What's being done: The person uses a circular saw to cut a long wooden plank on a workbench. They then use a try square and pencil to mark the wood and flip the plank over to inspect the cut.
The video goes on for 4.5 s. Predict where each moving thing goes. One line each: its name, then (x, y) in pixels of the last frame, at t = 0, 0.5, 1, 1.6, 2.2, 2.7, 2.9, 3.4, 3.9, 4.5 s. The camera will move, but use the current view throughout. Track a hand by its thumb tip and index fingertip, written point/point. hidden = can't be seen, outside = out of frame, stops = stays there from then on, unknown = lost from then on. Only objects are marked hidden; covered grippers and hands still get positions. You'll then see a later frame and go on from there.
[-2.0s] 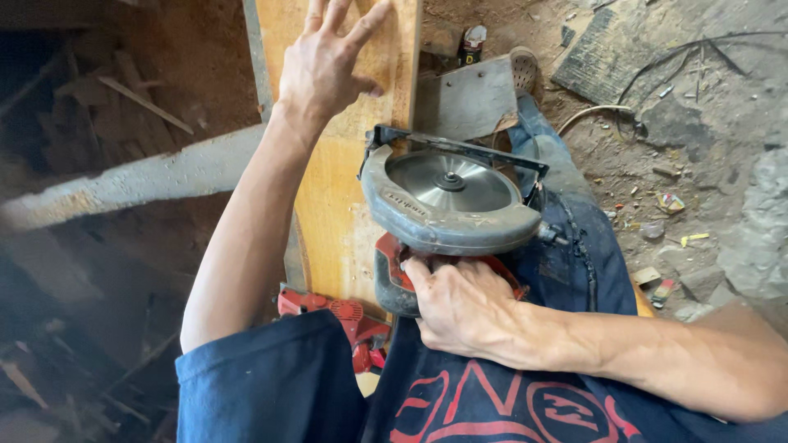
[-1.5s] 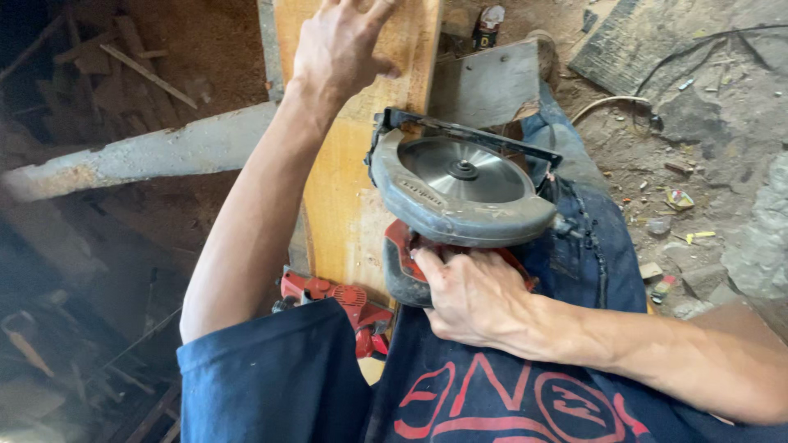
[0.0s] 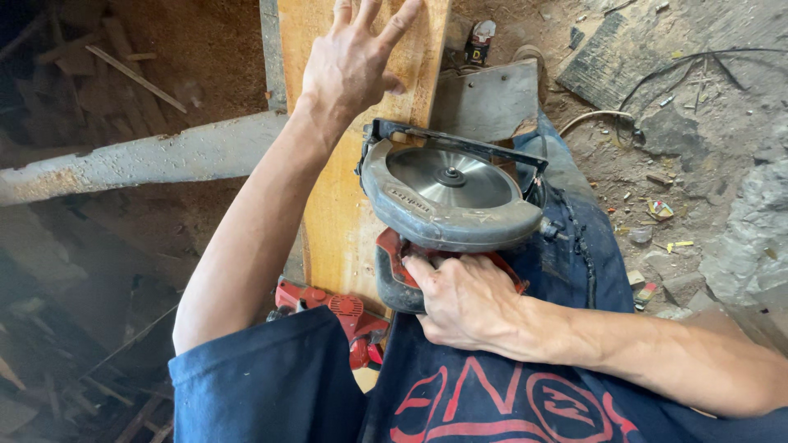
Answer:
red and grey circular saw: (449, 214) (439, 210) (431, 206) (418, 202) (402, 199) (389, 194) (381, 193) (370, 190) (358, 186) (348, 182)
right hand: (431, 310)/(415, 260) (423, 307)/(407, 256) (413, 309)/(397, 254) (398, 306)/(381, 248) (381, 300)/(369, 247) (366, 292)/(356, 244) (356, 286)/(347, 241) (337, 281)/(330, 240) (320, 283)/(319, 237) (296, 275)/(318, 249)

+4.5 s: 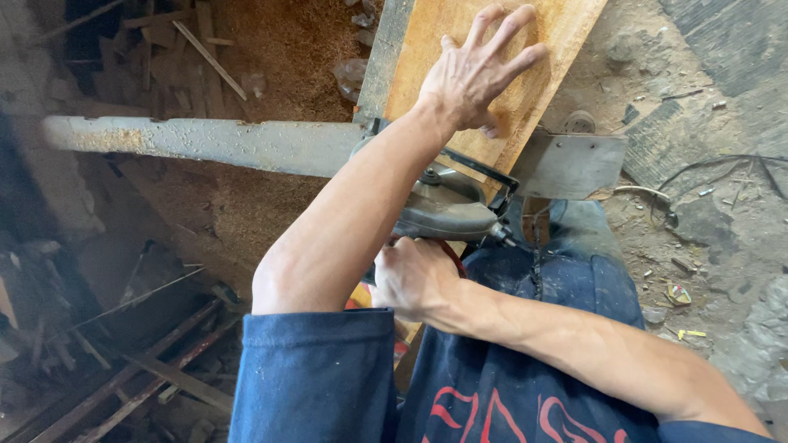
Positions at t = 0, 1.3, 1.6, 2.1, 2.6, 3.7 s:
red and grey circular saw: (431, 209) (342, 167) (316, 164) (313, 213) (332, 269) (353, 263)
left hand: (491, 135)/(547, 43) (486, 137)/(543, 44) (499, 124)/(541, 40) (222, 376)/(200, 393) (380, 341)/(376, 339) (446, 263)/(442, 263)
right hand: (363, 285)/(385, 265) (336, 261)/(326, 230) (323, 250)/(310, 219) (334, 267)/(321, 251) (349, 297)/(328, 291) outside

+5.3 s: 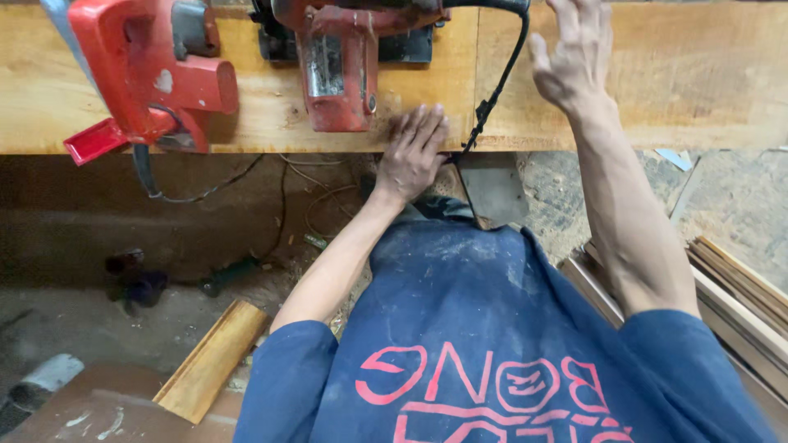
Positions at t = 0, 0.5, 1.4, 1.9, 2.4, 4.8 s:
red and grey circular saw: (345, 37) (345, 37) (345, 37) (345, 37) (345, 37) (448, 208)
shorter wooden plank: (653, 76) (582, 78) (493, 79) stops
left hand: (444, 157)/(446, 119) (439, 159)/(447, 118) (580, 116)/(599, 81) (579, 114)/(600, 88) (385, 168)/(388, 166) unknown

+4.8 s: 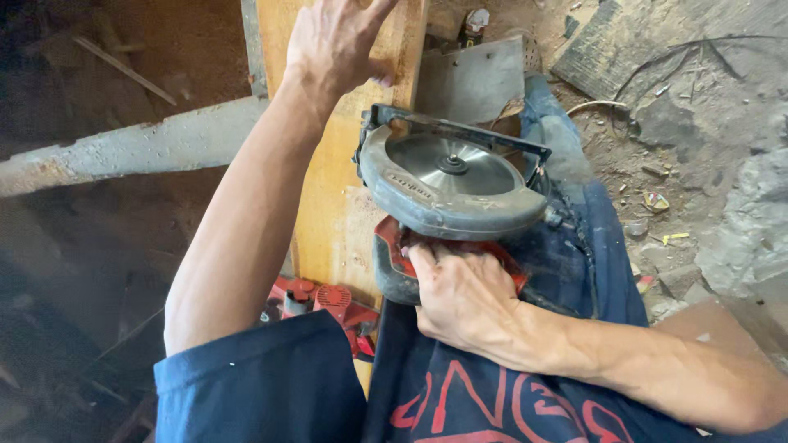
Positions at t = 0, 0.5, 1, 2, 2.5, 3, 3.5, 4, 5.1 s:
red and grey circular saw: (448, 201) (445, 200) (441, 198) (432, 194) (428, 193) (421, 192) (417, 191) (414, 192) (395, 189)
right hand: (430, 299)/(418, 253) (427, 293)/(408, 246) (423, 295)/(408, 246) (414, 297)/(398, 244) (410, 296)/(392, 239) (400, 293)/(384, 238) (394, 291)/(380, 235) (392, 287)/(376, 236) (370, 278)/(356, 232)

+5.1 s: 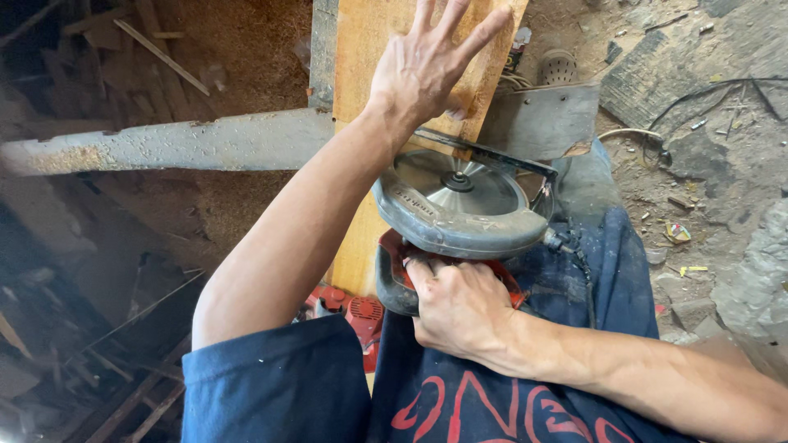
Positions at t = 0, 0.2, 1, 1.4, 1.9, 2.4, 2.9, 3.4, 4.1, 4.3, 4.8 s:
red and grey circular saw: (456, 221) (453, 220) (443, 215) (436, 210) (428, 206) (420, 202) (411, 200) (402, 198) (386, 193) (378, 191) (322, 175)
right hand: (428, 311)/(416, 263) (426, 308)/(411, 260) (410, 292)/(394, 255) (401, 290)/(386, 253) (389, 282)/(376, 251) (374, 281)/(360, 247) (364, 275)/(355, 249) (347, 280)/(350, 255) (325, 271)/(328, 262) (309, 277)/(305, 249) (283, 272)/(278, 240)

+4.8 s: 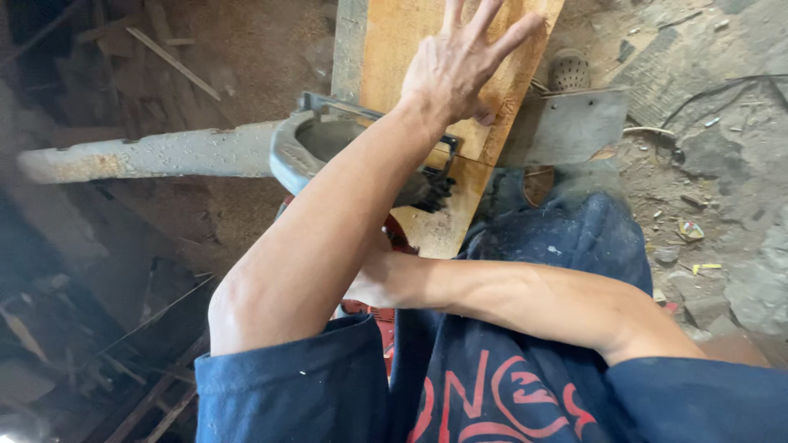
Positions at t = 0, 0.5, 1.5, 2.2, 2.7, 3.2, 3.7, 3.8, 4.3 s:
red and grey circular saw: (345, 178) (292, 151) (339, 225) (361, 215) (358, 225) (365, 238) stops
shorter wooden plank: (453, 68) (453, 68) (453, 68) (453, 68) (453, 68) (453, 68) outside outside outside
left hand: (477, 120)/(540, 7) (480, 123)/(538, 5) (402, 388)/(400, 392) (378, 345)/(373, 349) (392, 321)/(385, 328) (456, 251)/(436, 259) (517, 156)/(435, 177) (517, 153)/(435, 174) (515, 145)/(437, 165)
right hand: (315, 276)/(309, 245) (312, 274)/(296, 246) (339, 315)/(320, 306) (354, 287)/(329, 283) (356, 303)/(334, 291) (360, 46)/(341, 25) outside outside outside

